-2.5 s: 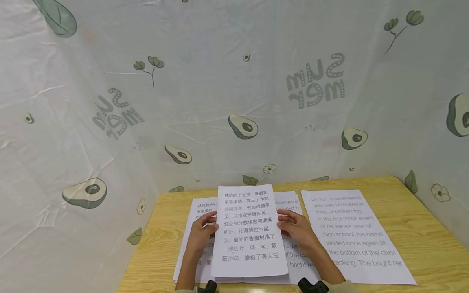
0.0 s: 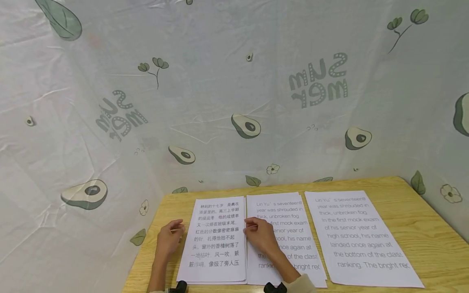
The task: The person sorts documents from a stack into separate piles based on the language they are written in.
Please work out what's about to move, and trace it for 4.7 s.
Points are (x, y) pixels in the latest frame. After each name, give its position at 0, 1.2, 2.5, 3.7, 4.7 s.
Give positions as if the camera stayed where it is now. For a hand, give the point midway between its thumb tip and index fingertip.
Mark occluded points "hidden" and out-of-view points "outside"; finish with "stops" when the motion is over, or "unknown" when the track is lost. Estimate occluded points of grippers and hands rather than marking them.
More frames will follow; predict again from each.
left hand: (188, 224) (236, 220) (251, 219) stops
right hand: (249, 226) (294, 220) (311, 222) (308, 222) (306, 221)

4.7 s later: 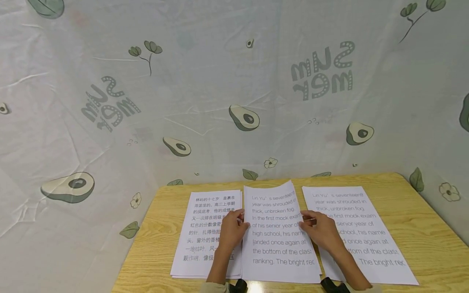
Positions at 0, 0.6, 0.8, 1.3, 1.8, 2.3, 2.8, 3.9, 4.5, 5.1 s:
white sheet with English text: (276, 230) (276, 231) (275, 230) (277, 228) (278, 227) (280, 226) (295, 226) (338, 230) (354, 230) (354, 232)
left hand: (251, 217) (250, 217) (250, 216) (250, 214) (251, 212) (252, 212) (266, 210) (303, 212) (320, 213) (322, 213)
right hand: (305, 218) (307, 219) (307, 219) (309, 216) (309, 214) (312, 212) (329, 212) (373, 218) unknown

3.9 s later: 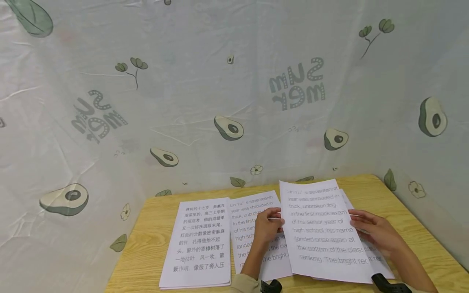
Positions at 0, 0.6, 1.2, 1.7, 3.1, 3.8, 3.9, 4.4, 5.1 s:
white sheet with English text: (320, 230) (335, 228) stops
white sheet with English text: (263, 234) (263, 234) (263, 234) (263, 234) (263, 234) (263, 234) (255, 220) stops
left hand: (288, 214) (304, 214) (306, 214) (293, 211) (234, 215) (234, 221) (235, 221) stops

